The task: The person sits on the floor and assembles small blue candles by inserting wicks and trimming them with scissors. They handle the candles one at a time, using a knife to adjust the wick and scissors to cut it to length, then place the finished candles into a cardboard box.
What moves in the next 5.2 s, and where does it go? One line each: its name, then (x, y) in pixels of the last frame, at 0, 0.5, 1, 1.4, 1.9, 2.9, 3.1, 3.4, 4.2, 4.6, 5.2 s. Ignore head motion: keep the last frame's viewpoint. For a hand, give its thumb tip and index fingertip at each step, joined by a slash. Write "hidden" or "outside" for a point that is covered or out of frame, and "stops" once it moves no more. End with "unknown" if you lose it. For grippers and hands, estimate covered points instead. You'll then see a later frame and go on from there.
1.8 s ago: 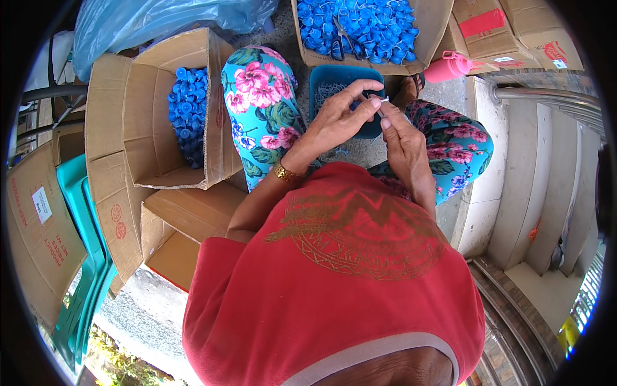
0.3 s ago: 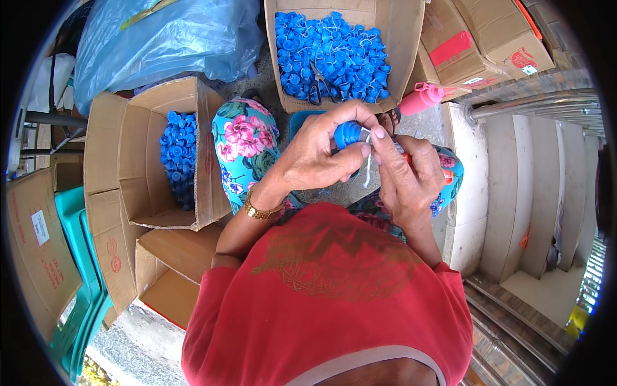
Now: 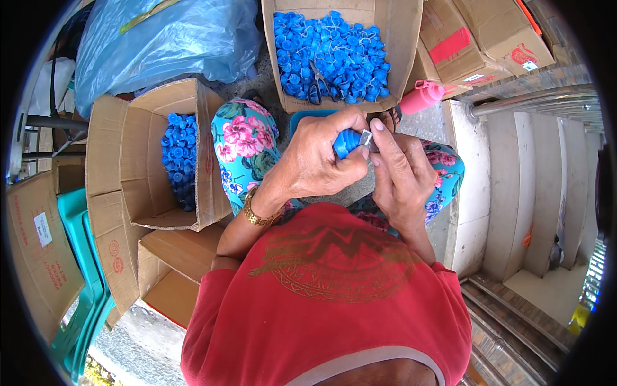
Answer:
orange-handled utility knife: (374, 148) (446, 115) (388, 180) (385, 181) (369, 157) (464, 129) (399, 131) (390, 143) (381, 179) (364, 154) (361, 146)
small blue candle with wick: (347, 144) (353, 172) (338, 138) (346, 148) (342, 149) (323, 170) (338, 140) (341, 132) (355, 136) (353, 135) (358, 128)
left hand: (357, 149)/(356, 139) (359, 162)/(352, 158) (337, 132)/(363, 120) (349, 156)/(371, 123) (345, 145)/(369, 126) (335, 143)/(342, 172) (341, 122)/(352, 125) (332, 129)/(350, 118) (344, 132)/(357, 119) (339, 116)/(361, 122) (344, 109)/(362, 120)
right hand: (371, 153)/(376, 123) (428, 121)/(440, 96) (404, 159)/(374, 128) (394, 161)/(362, 136) (367, 164)/(364, 132) (452, 136)/(456, 111) (408, 141)/(405, 117) (391, 149)/(388, 129) (377, 155)/(374, 126) (356, 162)/(369, 122) (356, 153)/(367, 120)

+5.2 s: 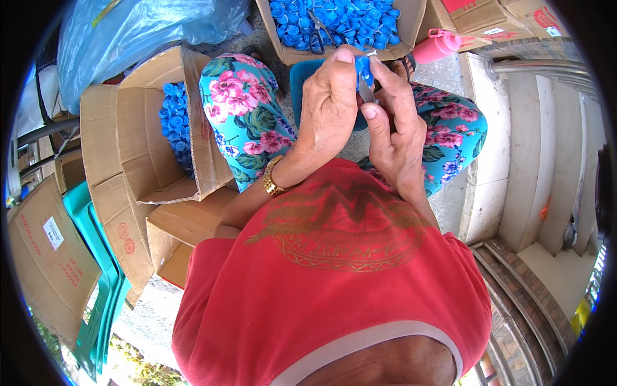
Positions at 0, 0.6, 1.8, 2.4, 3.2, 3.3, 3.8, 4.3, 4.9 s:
orange-handled utility knife: (368, 95) (370, 92) (382, 107) (360, 85) (375, 111) (380, 111) (393, 118) (387, 122) (386, 115)
small blue candle with wick: (363, 73) (361, 68) (342, 83) (358, 71) (363, 73) (361, 79) (358, 69) (368, 76) (353, 106)
left hand: (344, 52)/(369, 65) (341, 47)/(370, 65) (319, 41)/(350, 91) (328, 37)/(352, 65) (355, 57)/(361, 57) (357, 65)/(365, 64) (371, 89)/(363, 46) (377, 100)/(371, 56) (354, 114)/(359, 58)
right hand: (363, 103)/(375, 64) (370, 99)/(370, 70) (379, 89)/(368, 62) (356, 95)/(362, 54) (377, 78)/(362, 60) (382, 78)/(364, 57) (399, 103)/(386, 60) (388, 102)/(384, 60) (393, 83)/(372, 66)

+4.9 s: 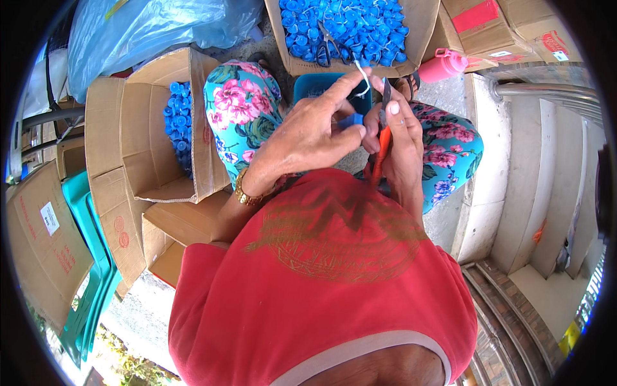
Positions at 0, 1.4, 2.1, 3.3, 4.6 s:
orange-handled utility knife: (384, 133) hidden (327, 130) (385, 128) (362, 109)
small blue candle with wick: hidden hidden hidden (360, 80) (340, 90)
left hand: (352, 131)/(361, 75) (433, 128)/(442, 115) (391, 60)/(387, 50) (363, 104)/(371, 51) (339, 86)/(338, 77)
right hand: (393, 102)/(374, 84) (318, 136)/(322, 125) (319, 133)/(322, 122) (408, 110)/(362, 82) (361, 111)/(360, 84)

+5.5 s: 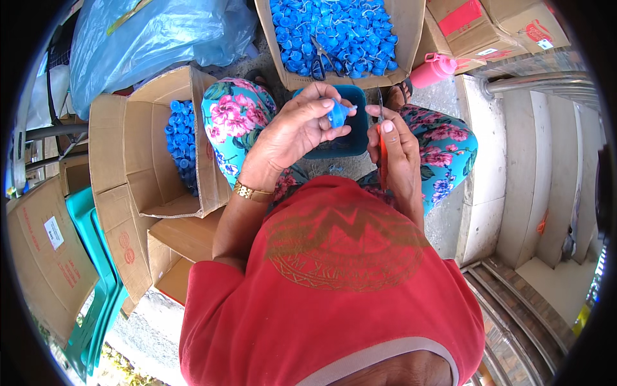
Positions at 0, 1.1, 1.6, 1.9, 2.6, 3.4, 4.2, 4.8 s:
orange-handled utility knife: (383, 140) (375, 107) (379, 100) (383, 130) (371, 114) (388, 137) (377, 115) (382, 128)
small blue candle with wick: (336, 114) (354, 91) (361, 84) (364, 85) (353, 95) (356, 88) (354, 96) (222, 77)
left hand: (325, 97)/(345, 94) (356, 100)/(361, 74) (361, 94)/(365, 71) (348, 82)/(367, 68) (353, 110)/(360, 76) (341, 87)/(358, 79) (351, 95)/(363, 87) (222, 85)/(221, 72)
right hand: (387, 120)/(369, 111) (376, 115)/(374, 83) (380, 103)/(379, 76) (393, 105)/(388, 77) (370, 124)/(374, 87) (389, 119)/(385, 84) (380, 120)/(374, 89) (384, 115)/(373, 88)

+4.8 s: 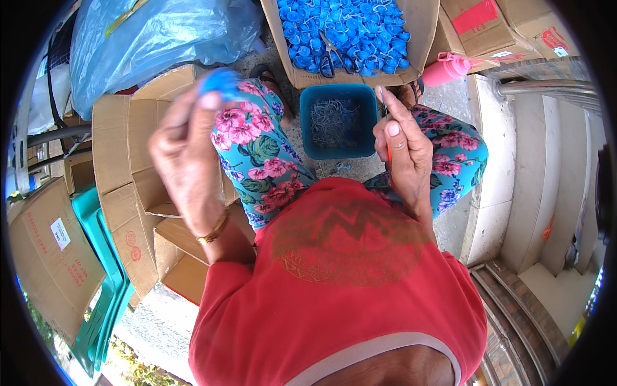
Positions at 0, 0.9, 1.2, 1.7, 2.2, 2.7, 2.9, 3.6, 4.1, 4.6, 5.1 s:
orange-handled utility knife: (388, 135) (369, 120) (376, 110) (397, 140) (398, 143) (419, 134) (418, 135) (431, 127) (411, 120) (447, 96) (402, 149)
small blue candle with wick: hidden hidden hidden (381, 85) (382, 95) (356, 92) (359, 93) (370, 94) (366, 93) (340, 118) (345, 89)
piece of white wick string: hidden hidden hidden hidden (406, 96) (404, 99) (403, 100) hidden hidden (414, 70) (420, 115)
left hand: (219, 94)/(219, 79) (356, 39)/(351, 26) (353, 39)/(351, 30) (388, 88)/(394, 55) (384, 106)/(400, 53) (395, 99)/(391, 88) (389, 99)/(396, 95) (386, 120)/(406, 71) (383, 97)/(376, 97) (336, 98)/(355, 109) (326, 77)/(354, 68)
right hand: (390, 122)/(380, 92) (373, 124)/(359, 119) (381, 117)/(365, 110) (416, 120)/(382, 88) (410, 119)/(382, 90) (381, 115)/(380, 91) (382, 118)/(381, 93) (394, 112)/(386, 82) (389, 112)/(388, 80) (443, 93)/(441, 59) (406, 122)/(399, 89)

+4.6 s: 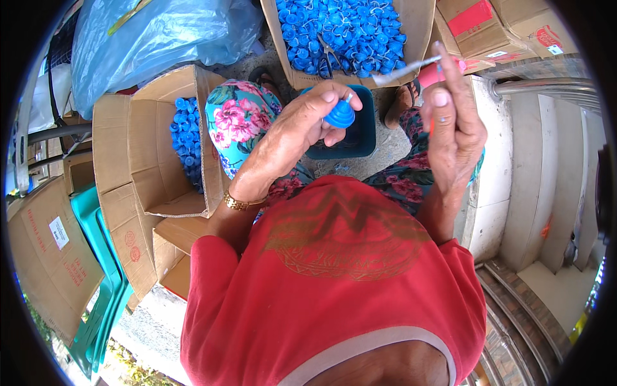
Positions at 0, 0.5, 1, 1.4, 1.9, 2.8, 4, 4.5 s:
orange-handled utility knife: (442, 92) (399, 145) (394, 117) (392, 109) (361, 137) (353, 124) (409, 154) (412, 151)
small blue candle with wick: (339, 114) (344, 86) (339, 79) (142, 106) hidden hidden hidden hidden
piece of white wick string: (409, 68) (416, 112) (409, 110) (404, 103) hidden hidden hidden hidden
left hand: (335, 95)/(353, 105) (325, 75)/(352, 67) (318, 63)/(348, 65) (128, 97)/(110, 92) (345, 61)/(342, 54) (354, 60)/(347, 55) (389, 100)/(390, 54) (383, 109)/(382, 49)
right hand: (437, 89)/(435, 57) (402, 118)/(396, 87) (393, 117)/(389, 87) (391, 110)/(383, 88) (353, 124)/(347, 116) (347, 129)/(341, 117) (435, 137)/(395, 99) (438, 136)/(400, 91)

